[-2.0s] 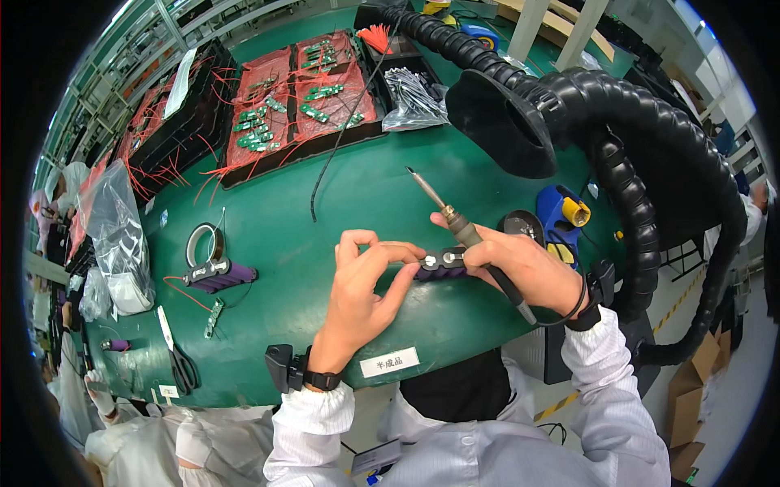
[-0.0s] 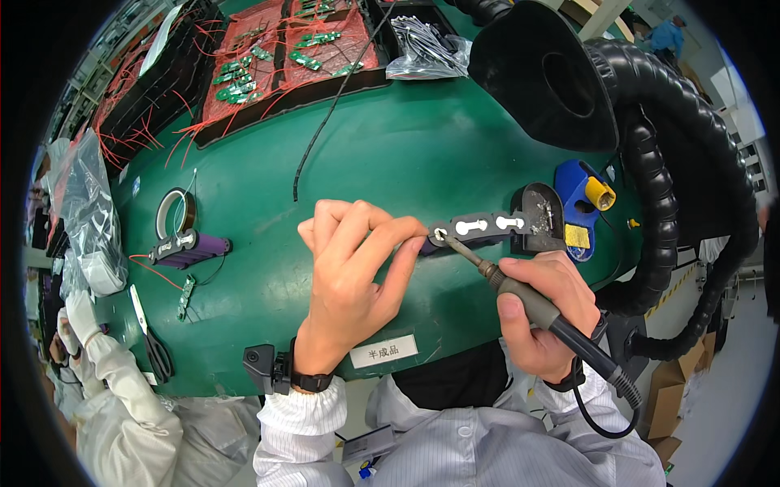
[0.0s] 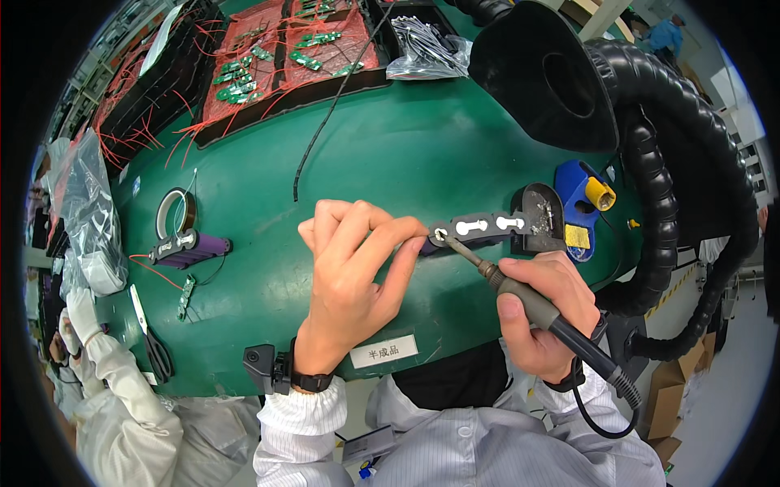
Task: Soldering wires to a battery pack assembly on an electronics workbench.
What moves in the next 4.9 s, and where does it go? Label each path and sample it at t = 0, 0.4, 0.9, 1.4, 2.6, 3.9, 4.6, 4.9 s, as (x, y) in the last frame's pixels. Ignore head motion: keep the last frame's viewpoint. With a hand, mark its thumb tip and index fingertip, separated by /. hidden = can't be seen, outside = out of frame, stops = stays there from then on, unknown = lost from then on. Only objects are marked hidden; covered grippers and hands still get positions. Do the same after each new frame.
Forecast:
soldering iron: (530, 304) (528, 305) (523, 311) (518, 317) (512, 320) (545, 313) (525, 312) (517, 316)
right hand: (495, 293)/(505, 264) (493, 294)/(504, 264) (492, 299)/(499, 272) (488, 301)/(495, 275) (481, 304)/(487, 275) (511, 302)/(521, 269) (490, 299)/(501, 272) (485, 302)/(493, 276)

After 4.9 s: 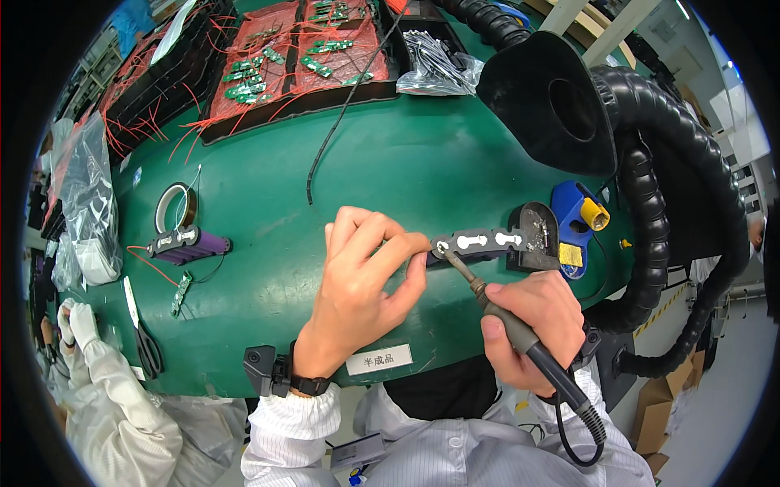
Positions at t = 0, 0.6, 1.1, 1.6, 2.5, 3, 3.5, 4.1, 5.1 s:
purple battery pack with black holder: (473, 245) (473, 245) (473, 245) (473, 245) (473, 245) (473, 245) (473, 245) (472, 248) (449, 265)
soldering iron: (513, 328) (500, 338) (503, 335) (507, 333) (513, 329) (526, 330) (576, 311) (523, 257) (493, 272)
solder wire with black sleeve: (311, 179) (314, 178) (315, 179) (313, 178) (315, 179) (312, 179) (327, 181) (324, 174) (331, 180)
left hand: (410, 257)/(422, 250) (409, 257)/(421, 249) (408, 260)/(421, 251) (409, 256)/(421, 247) (412, 258)/(422, 249) (406, 256)/(420, 246) (404, 250)/(411, 244) (391, 236)/(394, 232) (414, 267)/(419, 262)
right hand: (483, 314)/(492, 289) (474, 322)/(481, 296) (477, 320)/(483, 293) (478, 317)/(485, 293) (484, 314)/(490, 289) (490, 315)/(503, 289) (540, 300)/(557, 276) (522, 269)/(504, 261) (447, 288)/(470, 278)

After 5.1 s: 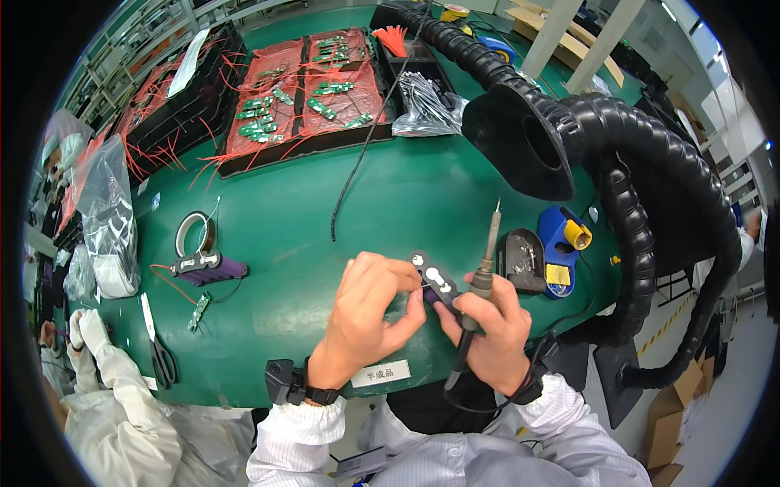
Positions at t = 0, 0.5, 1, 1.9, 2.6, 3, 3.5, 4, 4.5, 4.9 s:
soldering iron: (479, 292) (492, 308) (556, 320) (516, 347) (509, 353) (508, 358) (507, 357) (528, 360) (537, 367) (534, 361)
solder wire with black sleeve: (335, 215) (331, 219) (328, 222) (328, 223) (330, 225) (335, 226) (337, 227) (340, 229) (351, 234) (350, 235)
left hand: (408, 290)/(411, 285) (408, 299)/(413, 297) (408, 300)/(416, 298) (415, 299)/(415, 296) (418, 300)/(421, 294) (417, 301)/(423, 293) (414, 300)/(424, 290) (413, 300)/(422, 289) (421, 320)/(436, 313) (423, 321)/(438, 315)
right hand: (439, 309)/(457, 298) (447, 328)/(465, 310) (528, 339)/(540, 283) (486, 344)/(492, 316) (483, 350)/(484, 323) (481, 350)/(485, 324) (481, 353)/(484, 324) (500, 356)/(506, 328) (509, 364)/(516, 339) (508, 354)/(515, 333)

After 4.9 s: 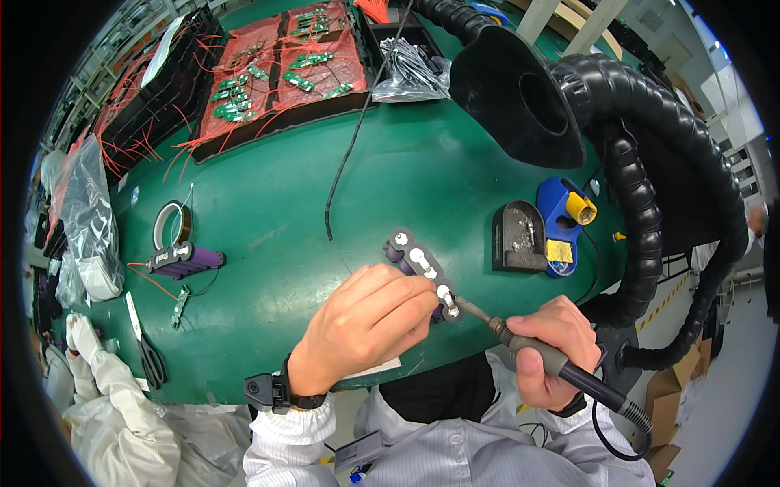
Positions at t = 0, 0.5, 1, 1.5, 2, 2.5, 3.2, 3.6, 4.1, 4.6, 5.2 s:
soldering iron: (539, 354) (535, 352) (526, 358) (529, 354) (525, 360) (527, 356) (533, 355) (528, 355) (594, 311) (612, 289) (605, 229)
solder wire with black sleeve: (328, 213) (328, 215) (327, 217) (329, 219) (322, 220) (323, 220) (325, 218) (325, 219) (334, 215) (348, 212) (349, 210)
left hand: (413, 306)/(429, 300) (413, 307)/(431, 296) (417, 309)/(435, 296) (418, 308)/(434, 298) (421, 308)/(435, 295) (422, 305)/(436, 294) (421, 306)/(435, 295) (422, 308)/(437, 296) (412, 303)/(430, 294) (410, 296)/(423, 290) (406, 290)/(423, 285)
right hand: (508, 346)/(517, 322) (505, 347)/(512, 322) (498, 350)/(503, 327) (500, 348)/(505, 325) (497, 353)/(504, 326) (503, 350)/(507, 325) (505, 351)/(512, 322) (501, 352)/(506, 323) (590, 314)/(587, 279) (600, 282)/(604, 262) (588, 215)/(589, 205)

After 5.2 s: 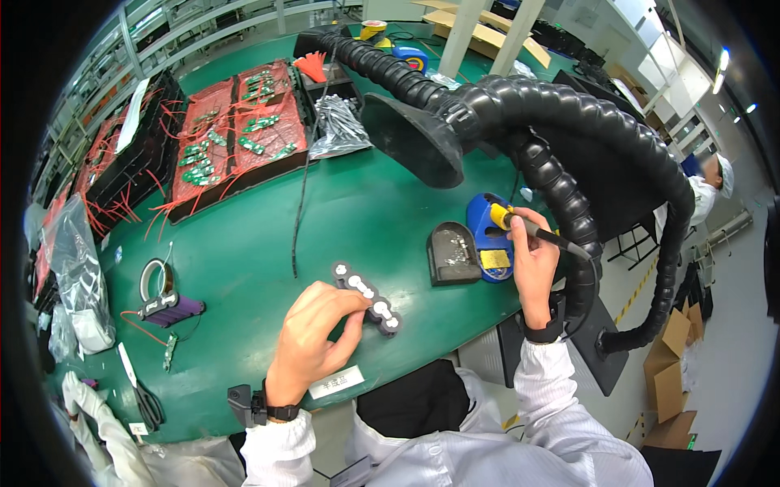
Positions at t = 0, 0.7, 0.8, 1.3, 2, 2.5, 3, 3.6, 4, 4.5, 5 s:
purple battery pack with black holder: (367, 297) (367, 297) (367, 297) (367, 299) (378, 314) (383, 310) (395, 314) (386, 297) (369, 311) (360, 307) (360, 310)
solder wire with black sleeve: (294, 251) (293, 251) (293, 251) (272, 244) (261, 252) (211, 252) (208, 243) stops
left hand: (354, 312)/(364, 305) (354, 311)/(364, 305) (353, 311)/(363, 305) (317, 275)/(318, 271) (331, 276)/(330, 269) (276, 263)/(278, 251) (282, 233)/(282, 225) (333, 321)/(335, 275) (357, 323)/(345, 300) (350, 321)/(339, 297) (351, 326)/(346, 301)
right hand: (514, 221)/(515, 212) (442, 305)/(459, 280) (399, 331)/(421, 296) (376, 321)/(395, 296) (388, 326)/(397, 294) (408, 310)/(407, 271) (404, 328)/(389, 282) (387, 310)/(401, 267) (375, 321)/(390, 295) (371, 316)/(378, 290) (380, 320)/(380, 293)

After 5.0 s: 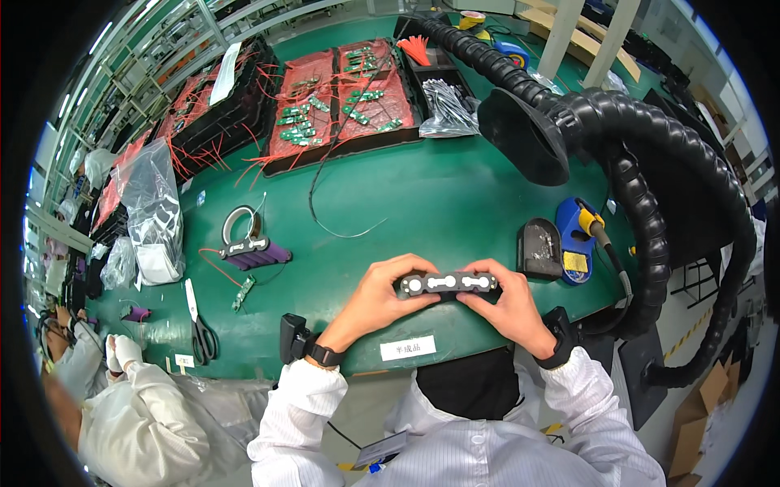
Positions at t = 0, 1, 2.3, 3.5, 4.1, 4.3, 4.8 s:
purple battery pack with black holder: (447, 285) (459, 285) (430, 268) (453, 296) (426, 280) (420, 276) (421, 288)
white zip tie: hidden hidden (408, 160) (521, 251) (505, 260) (500, 263) (490, 279)
left hand: (435, 298)/(435, 274) (447, 295)/(450, 272) (421, 279)/(414, 261) (436, 300)/(460, 290) (419, 306)/(422, 262) (429, 297)/(407, 254) (396, 301)/(408, 252)
right hand: (461, 298)/(467, 272) (457, 123)/(457, 117) (460, 174)/(463, 166) (567, 283)/(559, 281) unknown

